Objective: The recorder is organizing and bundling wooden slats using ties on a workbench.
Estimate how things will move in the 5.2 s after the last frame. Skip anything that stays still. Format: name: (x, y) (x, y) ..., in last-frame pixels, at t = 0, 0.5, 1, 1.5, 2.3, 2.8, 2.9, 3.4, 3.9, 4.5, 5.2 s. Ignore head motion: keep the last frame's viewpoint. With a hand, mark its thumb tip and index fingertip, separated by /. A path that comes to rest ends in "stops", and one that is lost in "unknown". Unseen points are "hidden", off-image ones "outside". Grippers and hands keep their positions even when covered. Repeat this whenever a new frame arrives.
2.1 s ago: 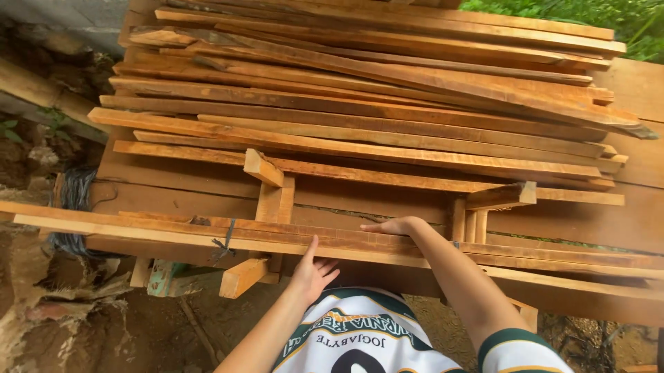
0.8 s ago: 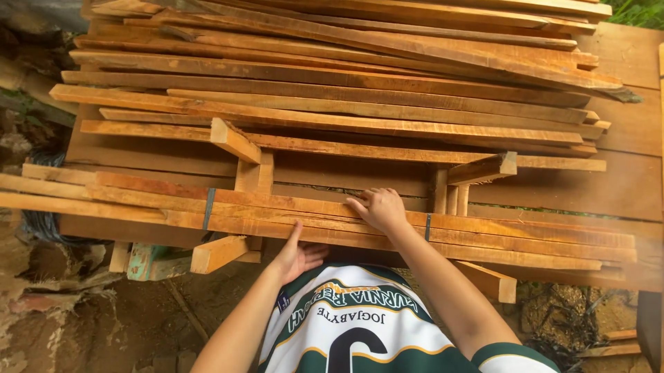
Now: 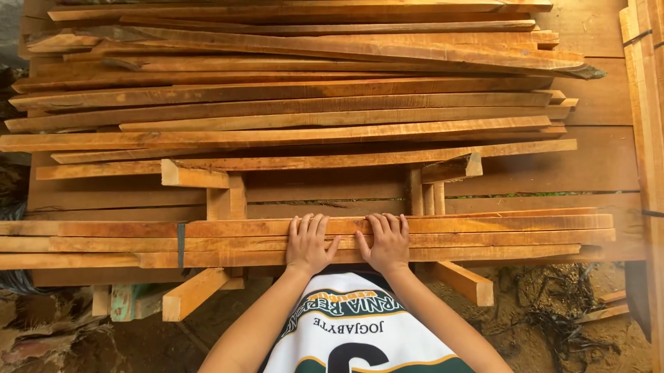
tied bundle of wooden slats: (296, 240) (290, 241) (285, 231) (287, 247) (290, 245) (290, 246) (293, 246) (287, 245) (290, 242) (289, 250) (289, 240)
left hand: (338, 239)/(328, 217) (291, 251)/(298, 274) (293, 260)/(295, 254) (295, 265)/(295, 258) (314, 229)/(308, 235) (323, 278)/(318, 226) (315, 265)/(318, 227) (313, 260)/(312, 226) (316, 257)/(314, 224) (271, 256)/(278, 267) (279, 241)/(283, 243)
right hand: (357, 234)/(368, 217) (324, 241)/(344, 223) (318, 244)/(340, 215) (327, 269)/(334, 232) (359, 215)/(371, 215) (334, 233)/(367, 235) (335, 234)/(366, 233) (331, 205)/(342, 205) (309, 221)/(337, 228) (317, 232)/(344, 232) (327, 224)/(356, 221)

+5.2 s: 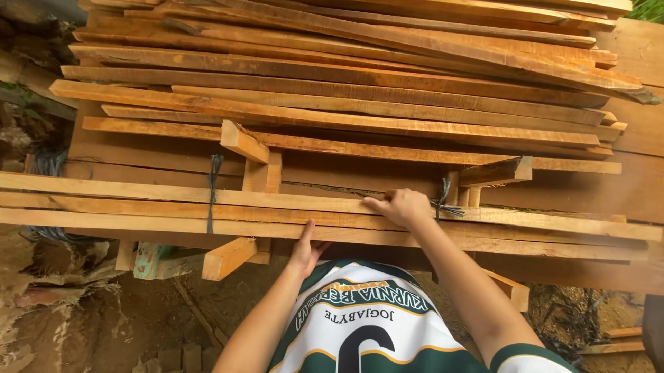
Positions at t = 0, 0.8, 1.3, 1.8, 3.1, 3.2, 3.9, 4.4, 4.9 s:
tied bundle of wooden slats: (322, 217) (327, 220) (327, 215) (325, 222) (324, 223) (323, 221) (322, 226) (321, 220) (332, 234)
left hand: (313, 216)/(312, 220) (337, 238)/(337, 244) (304, 180)/(291, 194) (300, 192)/(296, 205) (274, 232)/(292, 249) (276, 238)/(286, 241) (277, 229)/(289, 227) (283, 220)/(289, 219) (281, 233)/(287, 213)
right hand: (365, 205)/(390, 208) (367, 203)/(390, 214) (369, 199)/(390, 210) (372, 203)/(391, 211) (356, 209)/(373, 212) (358, 209)/(376, 207) (357, 212)/(373, 211) (355, 207)/(379, 206) (413, 278)/(441, 224)

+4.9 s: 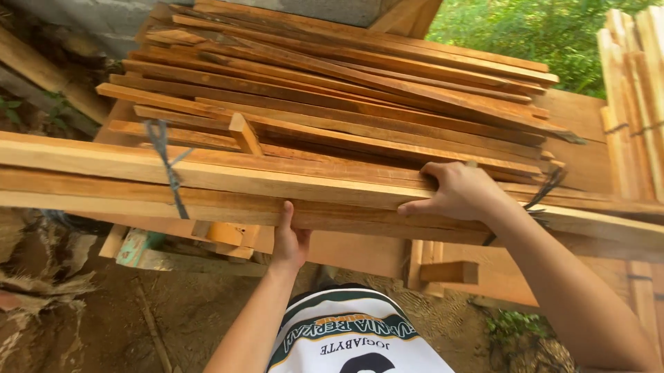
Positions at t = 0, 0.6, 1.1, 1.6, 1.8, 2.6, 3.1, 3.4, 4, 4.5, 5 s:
tied bundle of wooden slats: (334, 199) (430, 257) (635, 246) outside outside (633, 219) (609, 193) (591, 187) (581, 186) (601, 181) (594, 183)
left hand: (289, 204)/(292, 196) (384, 250)/(383, 226) (580, 216)/(534, 203) (630, 221)/(568, 212) (648, 237)/(581, 228) (598, 189)/(555, 186) (589, 159)/(539, 170) (567, 155)/(524, 161) (567, 161)/(526, 166) (544, 175)/(522, 172) (550, 200)/(530, 198)
right hand: (403, 213)/(423, 181) (537, 323)/(571, 275) outside outside outside (626, 269)/(611, 281) (570, 237)/(553, 251) (554, 227)/(537, 242) (546, 226)/(528, 242) (548, 228)/(574, 229) (530, 244)/(566, 234)

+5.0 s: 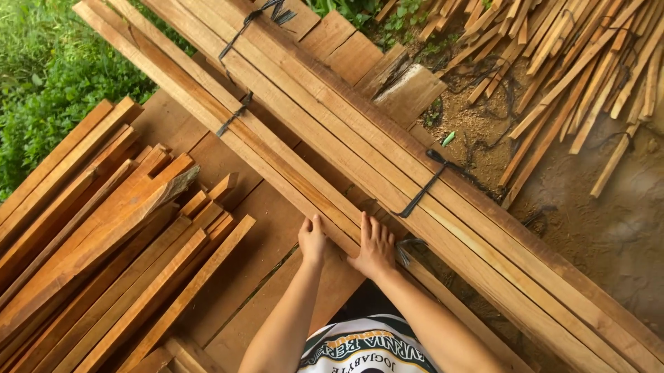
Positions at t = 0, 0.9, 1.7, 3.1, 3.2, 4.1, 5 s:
tied bundle of wooden slats: (311, 192) (309, 194) (309, 171) (348, 182) stops
left hand: (319, 214)/(313, 215) (322, 218)/(308, 210) (343, 186)/(311, 171) (277, 257)/(244, 243) (268, 269)/(232, 257) outside outside
right hand: (351, 260)/(365, 213) (352, 251)/(361, 204) (348, 244)/(358, 204) (313, 255)/(323, 212) (299, 269)/(308, 223) outside/(177, 361) outside

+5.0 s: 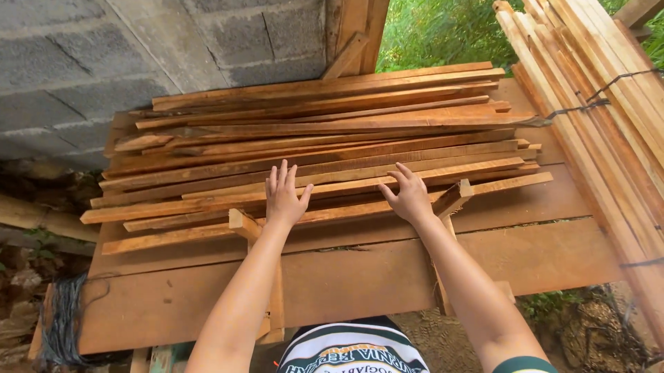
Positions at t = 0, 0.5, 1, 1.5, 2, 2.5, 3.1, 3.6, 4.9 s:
long light wooden slat: (316, 189) (316, 189) (316, 189) (321, 187) (337, 164) (352, 214) (343, 228) (346, 236) (351, 278)
left hand: (312, 187)/(295, 167) (317, 205)/(302, 190) (320, 199)/(306, 185) (305, 203)/(300, 189) (330, 182)/(327, 163) (344, 227)/(321, 235) (331, 239)/(323, 233) (328, 250)/(322, 236) (333, 289)/(321, 284)
right hand: (380, 187)/(389, 174) (371, 202)/(376, 190) (371, 186)/(376, 177) (375, 192)/(374, 177) (368, 175)/(375, 153) (377, 224)/(396, 212) (368, 235)/(373, 225) (361, 242)/(366, 228) (362, 282)/(369, 266)

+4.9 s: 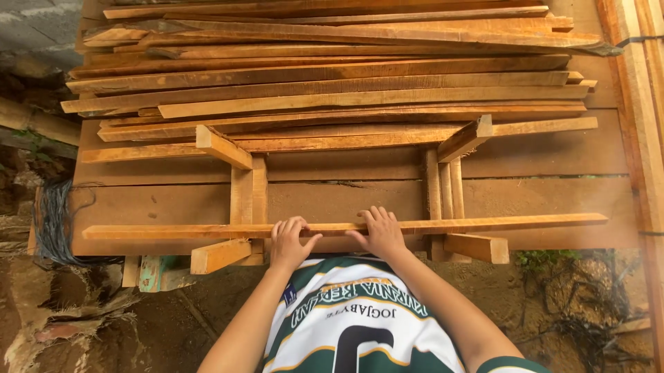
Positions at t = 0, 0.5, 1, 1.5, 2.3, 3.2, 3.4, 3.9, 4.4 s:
long orange-brown wooden slat: (342, 142) (342, 142) (342, 142) (342, 142) (340, 113) (343, 188) (345, 191) (345, 212) (344, 213)
left hand: (320, 237)/(307, 230) (317, 241)/(315, 224) (318, 225)/(314, 228) (307, 181)/(303, 173) (295, 129)/(292, 104) (303, 198)/(303, 184) (305, 202)/(305, 189) (320, 233)/(308, 207) (320, 234)/(309, 208)
right hand: (351, 233)/(361, 217) (351, 240)/(361, 225) (347, 236)/(360, 227) (356, 166)/(363, 149) (395, 125)/(397, 99) (374, 197)/(375, 179) (381, 191)/(384, 182) (369, 213)/(376, 204) (360, 216)/(376, 211)

